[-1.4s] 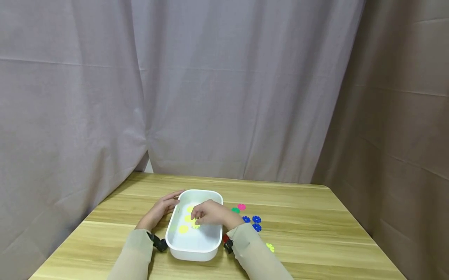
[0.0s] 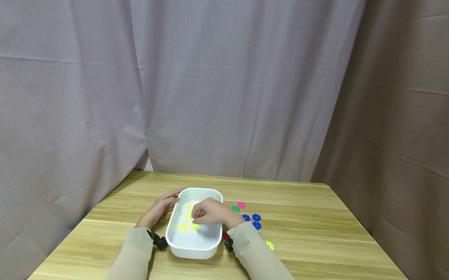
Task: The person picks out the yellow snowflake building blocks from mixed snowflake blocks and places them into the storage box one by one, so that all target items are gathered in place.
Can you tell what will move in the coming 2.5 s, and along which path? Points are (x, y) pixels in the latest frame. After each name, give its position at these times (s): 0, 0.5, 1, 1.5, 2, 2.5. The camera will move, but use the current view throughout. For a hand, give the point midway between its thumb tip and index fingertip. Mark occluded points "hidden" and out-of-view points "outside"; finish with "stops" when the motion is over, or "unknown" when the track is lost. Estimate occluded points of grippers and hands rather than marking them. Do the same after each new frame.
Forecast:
right hand: (202, 220) (201, 219) (201, 219) (201, 216) (205, 208) (220, 203)

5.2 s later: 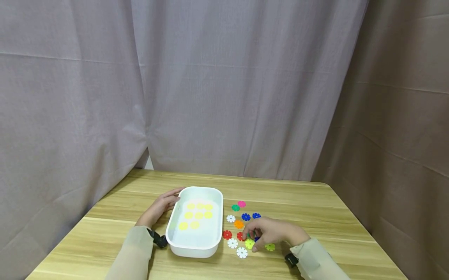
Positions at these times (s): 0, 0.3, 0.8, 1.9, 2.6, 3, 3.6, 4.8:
yellow snowflake block: (249, 243) (249, 243) (250, 244) (253, 243) (254, 244) (253, 241) (248, 232) (234, 216)
right hand: (255, 243) (256, 245) (257, 246) (261, 242) (262, 242) (261, 238) (255, 229) (242, 214)

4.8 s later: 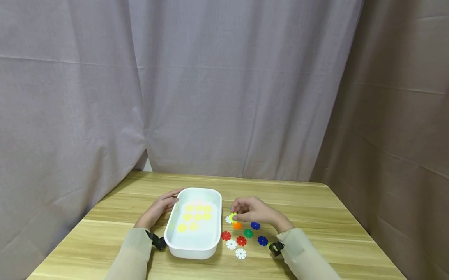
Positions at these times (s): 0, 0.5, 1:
yellow snowflake block: (233, 217) (222, 214) (209, 212)
right hand: (240, 215) (229, 211) (216, 209)

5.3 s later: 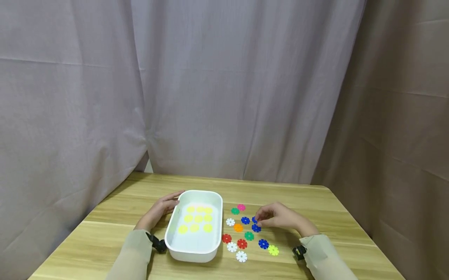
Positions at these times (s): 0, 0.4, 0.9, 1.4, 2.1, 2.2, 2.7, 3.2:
yellow snowflake block: (273, 250) (273, 250) (273, 250) (272, 248) (273, 245) (273, 245) (272, 243) (259, 231)
right hand: (264, 221) (274, 236) (277, 245) (277, 245) (279, 246) (279, 246) (278, 244) (265, 233)

